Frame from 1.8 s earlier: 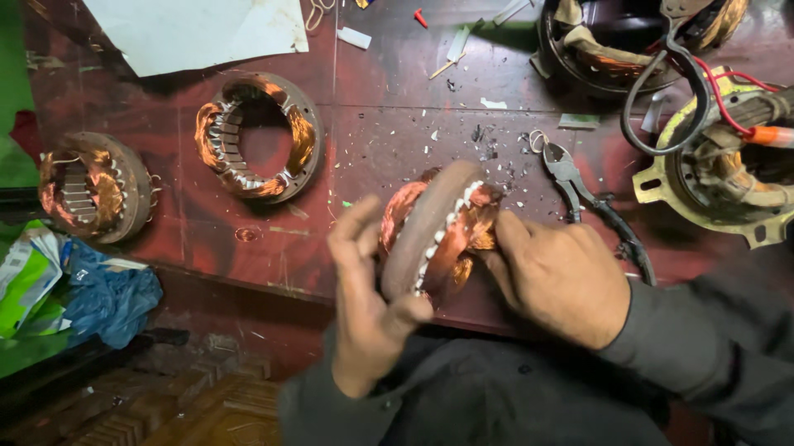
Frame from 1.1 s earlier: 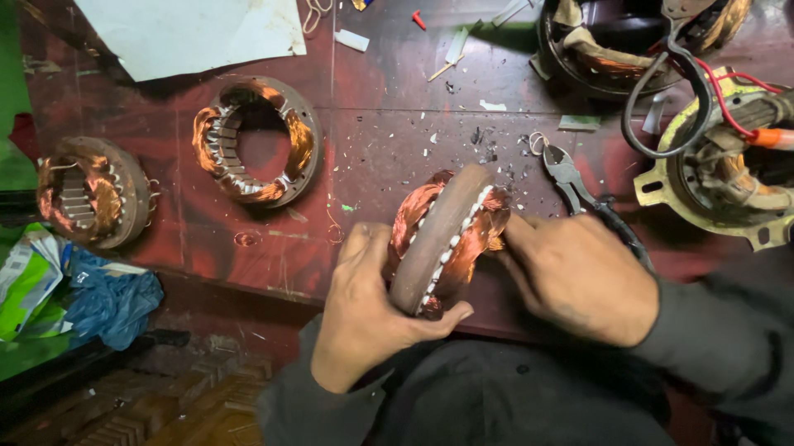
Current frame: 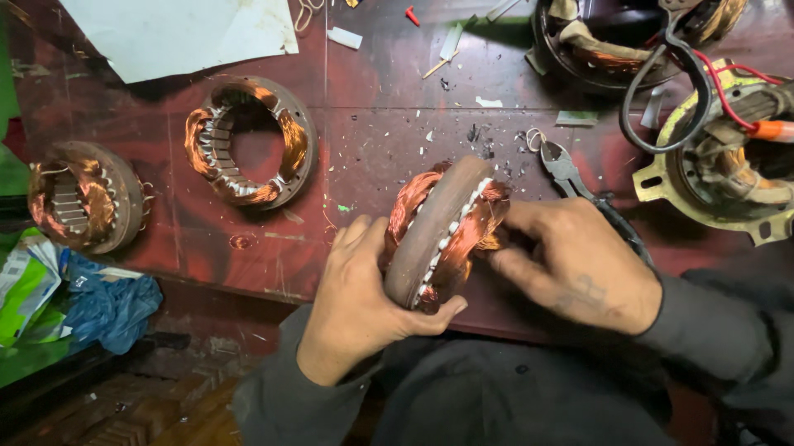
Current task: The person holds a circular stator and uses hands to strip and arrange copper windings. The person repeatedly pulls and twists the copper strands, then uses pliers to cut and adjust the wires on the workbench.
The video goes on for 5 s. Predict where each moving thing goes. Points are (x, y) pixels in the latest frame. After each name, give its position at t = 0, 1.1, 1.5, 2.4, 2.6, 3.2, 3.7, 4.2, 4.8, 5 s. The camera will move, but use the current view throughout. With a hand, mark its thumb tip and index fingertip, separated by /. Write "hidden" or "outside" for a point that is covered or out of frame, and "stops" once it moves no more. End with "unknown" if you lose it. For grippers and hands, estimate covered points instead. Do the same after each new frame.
copper-wound circular stator: (444, 234) (460, 223) (460, 222) (453, 212) (469, 225) (464, 220) (463, 218) (464, 223) (452, 220) (442, 220)
left hand: (454, 307)/(395, 246) (468, 300)/(410, 244) (470, 296)/(415, 239) (461, 290)/(428, 219) (475, 303)/(417, 247) (473, 298)/(420, 236) (475, 290)/(414, 239) (472, 297)/(412, 248) (465, 296)/(427, 209) (459, 296)/(426, 204)
right hand: (499, 261)/(494, 233) (505, 251)/(538, 213) (498, 247)/(525, 204) (517, 269)/(524, 247) (504, 266)/(500, 240) (508, 263)/(509, 228) (505, 241)/(531, 231) (526, 266)/(508, 233) (517, 270)/(500, 240) (518, 272)/(494, 237)

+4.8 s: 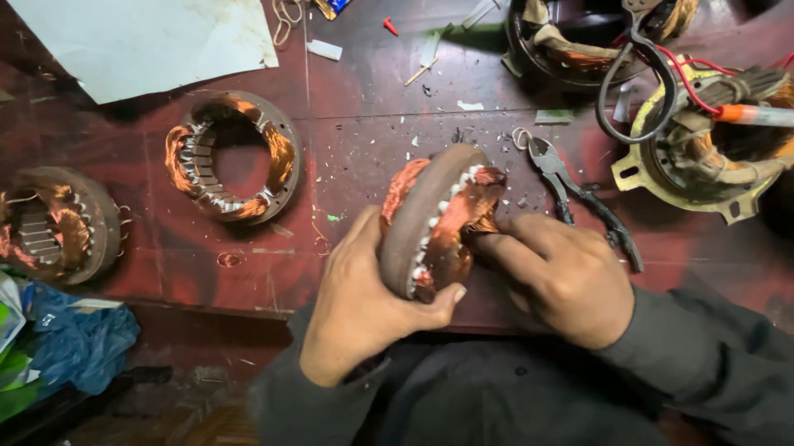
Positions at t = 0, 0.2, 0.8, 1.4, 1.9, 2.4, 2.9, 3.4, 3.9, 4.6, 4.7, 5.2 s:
copper-wound circular stator: (439, 223) (430, 223) (435, 222) (444, 226) (437, 227) (448, 236) (437, 219) (437, 225) (446, 226) (450, 226) (438, 226) (427, 238)
left hand: (457, 293)/(415, 213) (451, 294)/(415, 207) (463, 283)/(371, 216) (457, 281)/(405, 217) (452, 283)/(405, 228) (453, 288)/(408, 226) (445, 274)/(399, 225) (448, 276)/(402, 233) (450, 283)/(409, 231) (444, 333)/(381, 206) (361, 234)/(337, 171) (417, 209)/(411, 162)
right hand: (504, 268)/(486, 239) (505, 270)/(480, 237) (525, 275)/(499, 238) (490, 256)/(499, 228) (477, 255)/(495, 236) (468, 260)/(478, 223) (484, 254)/(498, 234) (475, 255)/(493, 236) (479, 240)/(486, 215) (482, 247)/(500, 221) (482, 248)/(496, 231) (485, 245)/(494, 226)

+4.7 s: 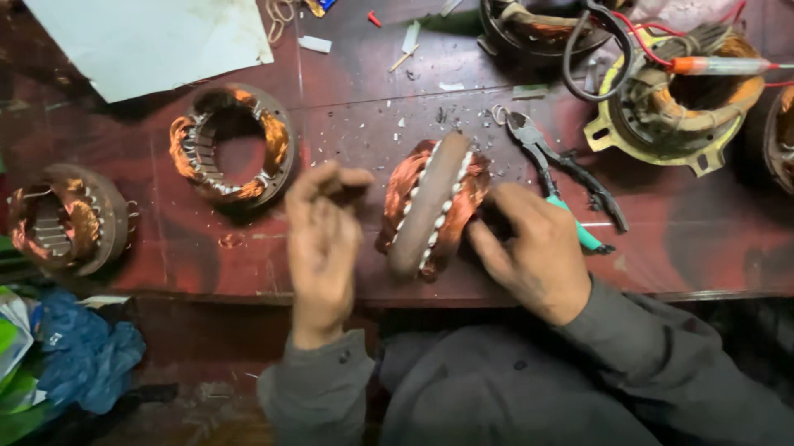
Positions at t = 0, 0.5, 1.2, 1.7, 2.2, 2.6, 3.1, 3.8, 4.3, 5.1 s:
copper-wound circular stator: (433, 204) (423, 216) (422, 210) (426, 198) (420, 185) (420, 174) (415, 203) (417, 202) (417, 190) (418, 194)
left hand: (359, 209)/(335, 153) (412, 190)/(405, 146) (406, 198)/(408, 151) (434, 210)/(341, 145) (411, 253)/(345, 219) (447, 201)/(352, 112) (433, 229)/(367, 152) (434, 221)/(409, 173) (432, 171)/(427, 125) (409, 184)/(414, 133)
right hand: (476, 223)/(487, 205) (478, 218)/(485, 200) (470, 214)/(483, 200) (501, 221)/(508, 200) (480, 172)/(456, 109) (525, 154)/(522, 121) (459, 218)/(466, 194) (457, 213)/(470, 195) (445, 210)/(460, 198) (452, 202)/(465, 190)

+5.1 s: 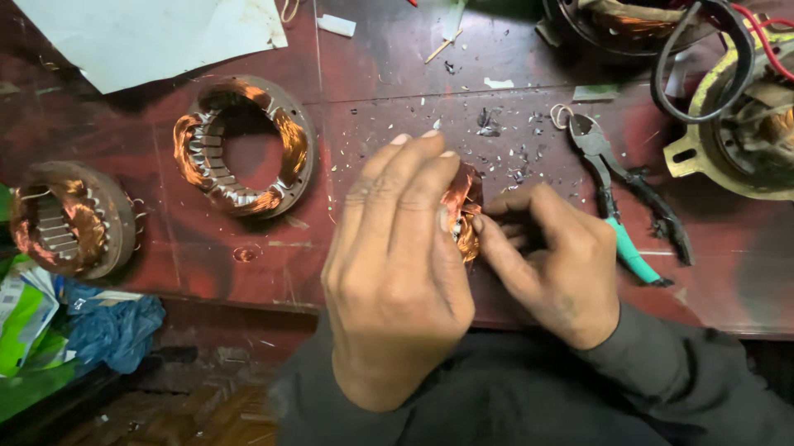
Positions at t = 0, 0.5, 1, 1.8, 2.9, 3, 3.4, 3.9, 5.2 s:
copper-wound circular stator: (440, 221) (453, 215) (452, 220) (451, 228) (463, 220) (474, 215) hidden hidden hidden
left hand: (432, 222)/(440, 159) (463, 216)/(470, 155) (469, 217)/(474, 160) (432, 202)/(439, 158) (484, 199)/(499, 137) (494, 196)/(508, 133) (511, 202)/(537, 151) (520, 197)/(547, 147) (513, 188)/(545, 144)
right hand: (479, 220)/(496, 206) (476, 230)/(503, 214) (478, 212)/(498, 211) (513, 231)/(511, 215) unknown

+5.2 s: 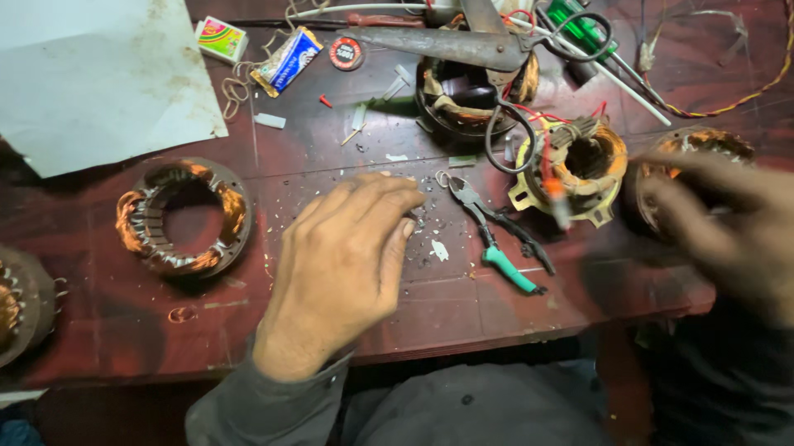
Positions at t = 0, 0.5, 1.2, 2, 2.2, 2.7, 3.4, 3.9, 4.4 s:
orange tester pen with red lead: (557, 202) (537, 212) (530, 216) (522, 220) stops
left hand: (402, 227)/(415, 199) (404, 229)/(414, 202) (396, 221)/(400, 202) (396, 207)/(397, 200) (397, 206)/(397, 199) (396, 207)/(401, 196) (397, 209)/(399, 199) (395, 214)/(400, 196) (380, 208)/(385, 194)
right hand: (666, 182)/(665, 154) (680, 187)/(685, 166) (513, 319)/(499, 294) (408, 279)/(406, 257) (408, 285)/(406, 263) (413, 291)/(408, 273) (410, 294)/(404, 274) (423, 297)/(414, 275) (419, 281)/(413, 259)

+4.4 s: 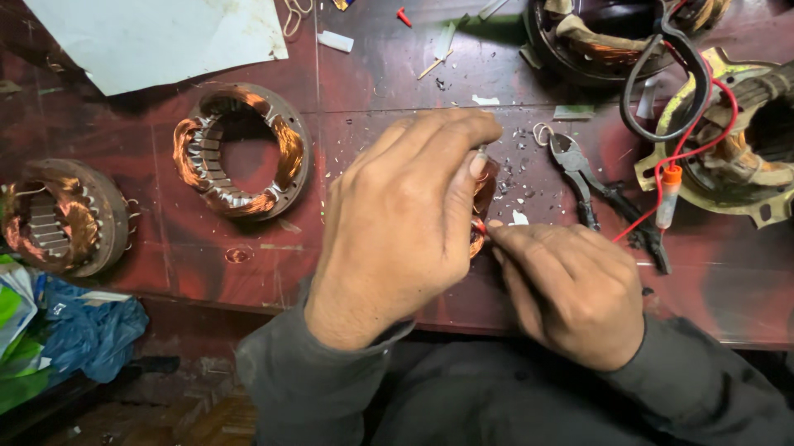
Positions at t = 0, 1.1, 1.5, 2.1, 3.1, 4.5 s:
left hand: (470, 158)/(481, 138) (477, 185)/(490, 147) (484, 185)/(494, 154) (480, 194)/(503, 151) (483, 200)/(503, 158) (485, 206)/(494, 168)
right hand: (502, 251)/(500, 225) (526, 265)/(498, 222) (525, 259)/(499, 224) (536, 266)/(500, 223) (527, 266)/(499, 222) (548, 254)/(540, 220)

